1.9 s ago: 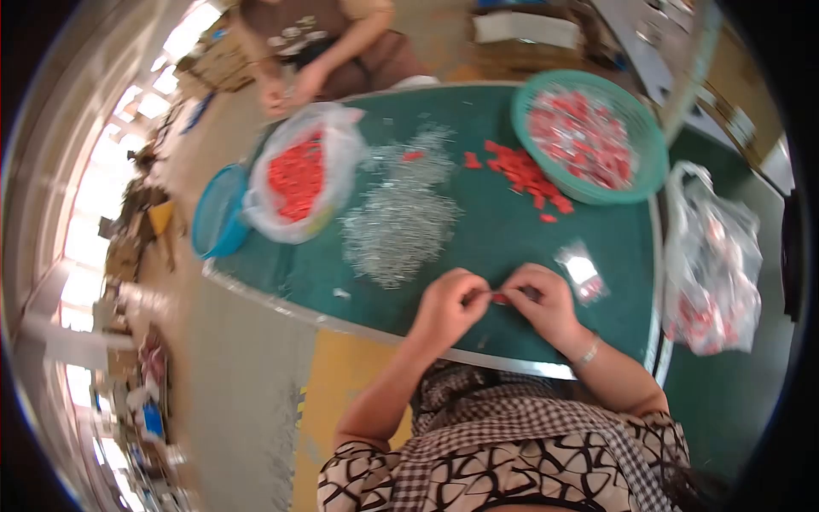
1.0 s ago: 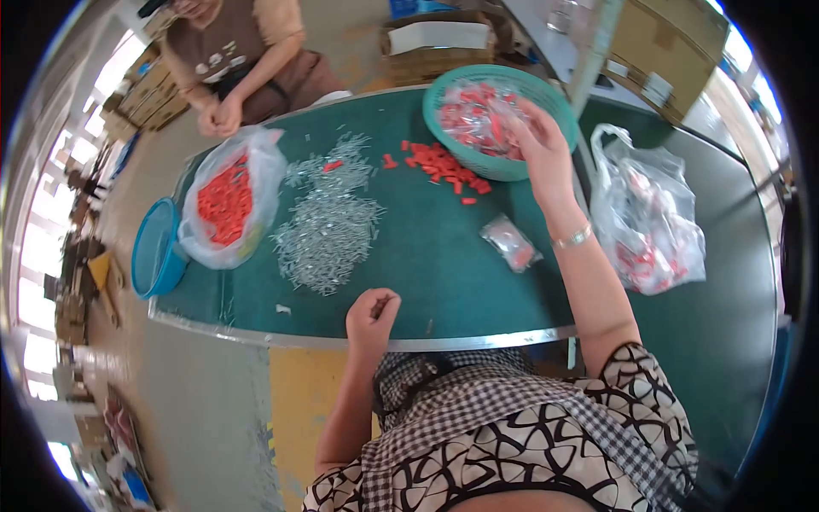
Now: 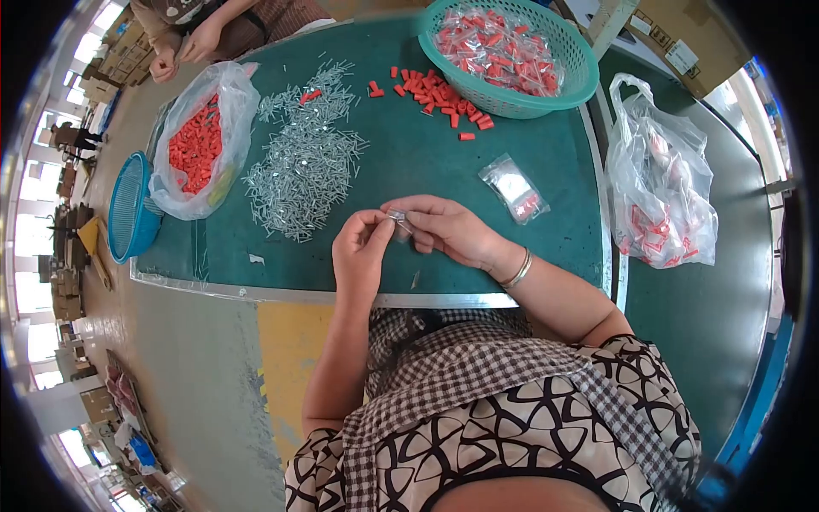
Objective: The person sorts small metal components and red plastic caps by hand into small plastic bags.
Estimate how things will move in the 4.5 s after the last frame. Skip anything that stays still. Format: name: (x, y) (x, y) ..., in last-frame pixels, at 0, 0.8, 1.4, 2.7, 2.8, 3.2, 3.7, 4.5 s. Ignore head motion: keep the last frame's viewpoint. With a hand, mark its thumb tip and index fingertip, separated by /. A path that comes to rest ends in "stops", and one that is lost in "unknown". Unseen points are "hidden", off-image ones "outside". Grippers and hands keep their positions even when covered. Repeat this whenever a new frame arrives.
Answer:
small clear plastic bag: (399, 224) (292, 299) (341, 350) hidden hidden hidden hidden hidden
left hand: (388, 221)/(388, 217) (275, 302)/(270, 294) (323, 347)/(318, 345) (355, 387)/(347, 386) (354, 387)/(346, 386) (367, 408)/(358, 409) (384, 384)/(392, 378) (504, 184)/(510, 178)
right hand: (409, 211)/(384, 209) outside outside outside outside outside outside (325, 496)/(306, 476)

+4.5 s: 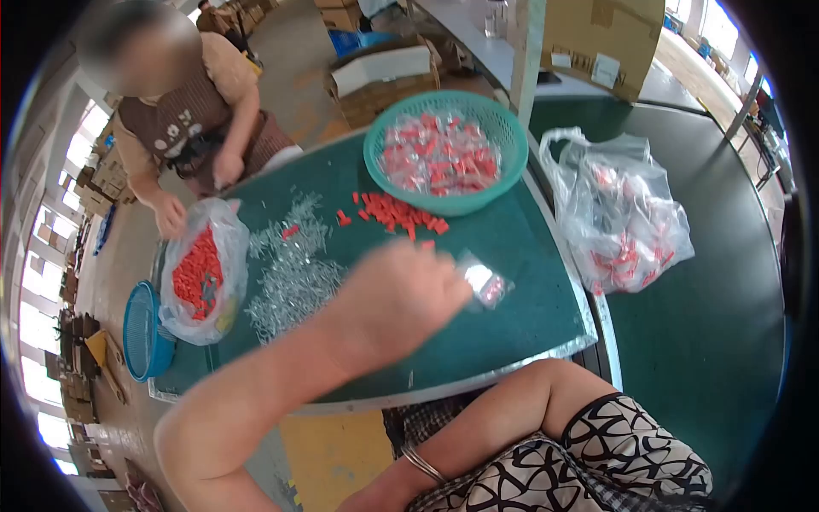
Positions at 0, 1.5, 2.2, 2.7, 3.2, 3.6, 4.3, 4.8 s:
small clear plastic bag: hidden (394, 344) (384, 337) (385, 341) (385, 338) (384, 337) (380, 322) (383, 320)
left hand: (440, 295)/(443, 289) (377, 340)/(375, 338) (379, 341)/(377, 335) (380, 338)/(381, 335) (375, 337)/(377, 337) (377, 333)/(377, 330) (386, 332)/(380, 329) (387, 329)/(382, 330)
right hand: outside (393, 337)/(385, 332) (392, 340)/(383, 325) (394, 335)/(395, 334) (388, 329)/(392, 332) (392, 328)/(390, 332) (398, 332)/(395, 327) (398, 331)/(401, 328)

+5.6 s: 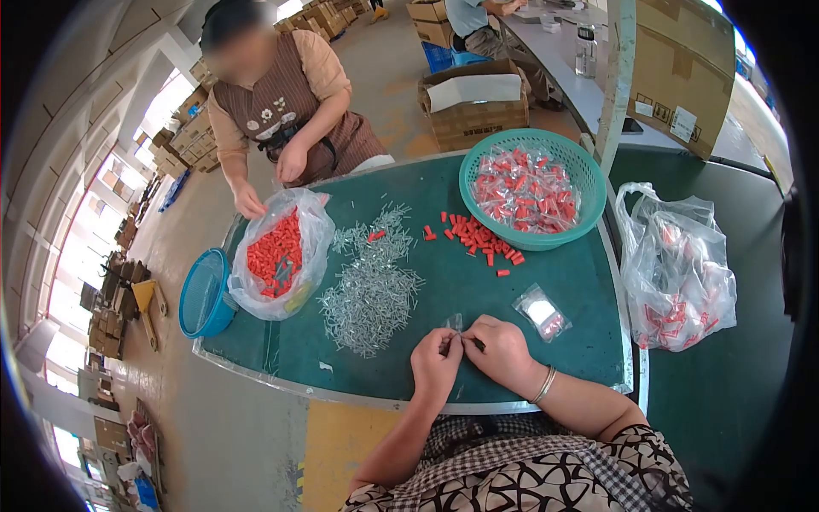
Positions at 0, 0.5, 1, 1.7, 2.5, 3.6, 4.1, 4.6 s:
small clear plastic bag: (456, 325) (459, 324) (462, 326) (458, 324) (456, 340) (461, 354) stops
left hand: (457, 336)/(454, 336) (457, 331)/(454, 331) (458, 330)/(455, 330) (460, 332)/(462, 328) (449, 338)/(445, 338) (451, 355)/(451, 353) (449, 351)/(446, 339) (449, 349)/(430, 312)
right hand: (467, 341)/(471, 340) (473, 331)/(479, 329) (474, 329)/(482, 328) (470, 334)/(477, 330) (468, 362)/(452, 325) (462, 375)/(454, 345) stops

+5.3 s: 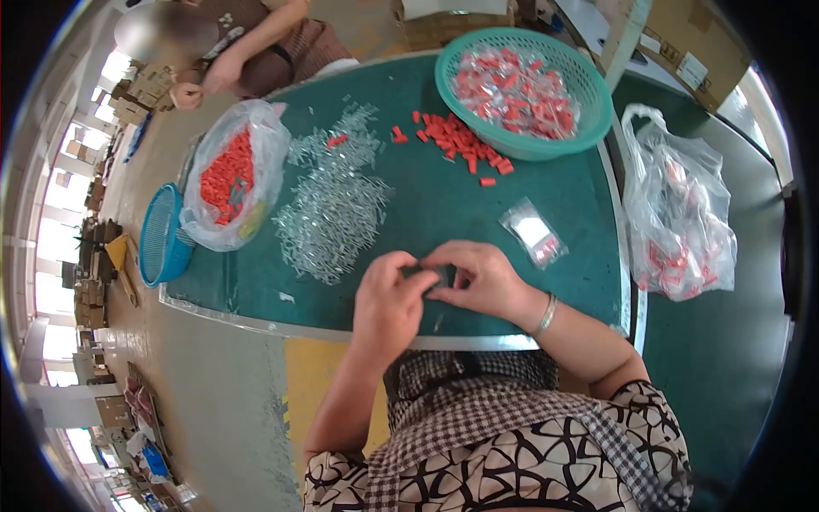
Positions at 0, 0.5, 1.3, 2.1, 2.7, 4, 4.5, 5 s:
small clear plastic bag: (438, 275) (441, 271) (447, 266) (449, 260) (452, 254) (454, 250) (462, 241) (454, 238)
pinch of small metal pins: hidden hidden hidden (383, 176) (436, 251) hidden hidden hidden
red plastic cap: (401, 140) (401, 140) (401, 140) (401, 140) (401, 140) hidden (457, 235) (455, 241)
red plastic cap: (397, 132) (397, 132) (397, 132) (397, 132) (397, 132) (397, 132) (397, 132) (411, 154)
left hand: (415, 293)/(430, 278) (428, 286)/(437, 275) (384, 147)/(371, 143) (375, 170)/(380, 167) (434, 254)/(434, 247) (408, 135)/(407, 133) (443, 234)/(446, 228) (395, 125)/(386, 120)
right hand: (434, 295)/(427, 262) (436, 291)/(432, 262) (438, 285)/(433, 255) (441, 278)/(437, 251) (441, 274)/(438, 245) (443, 267)/(440, 238) (446, 257)/(446, 228) (447, 257)/(445, 226)

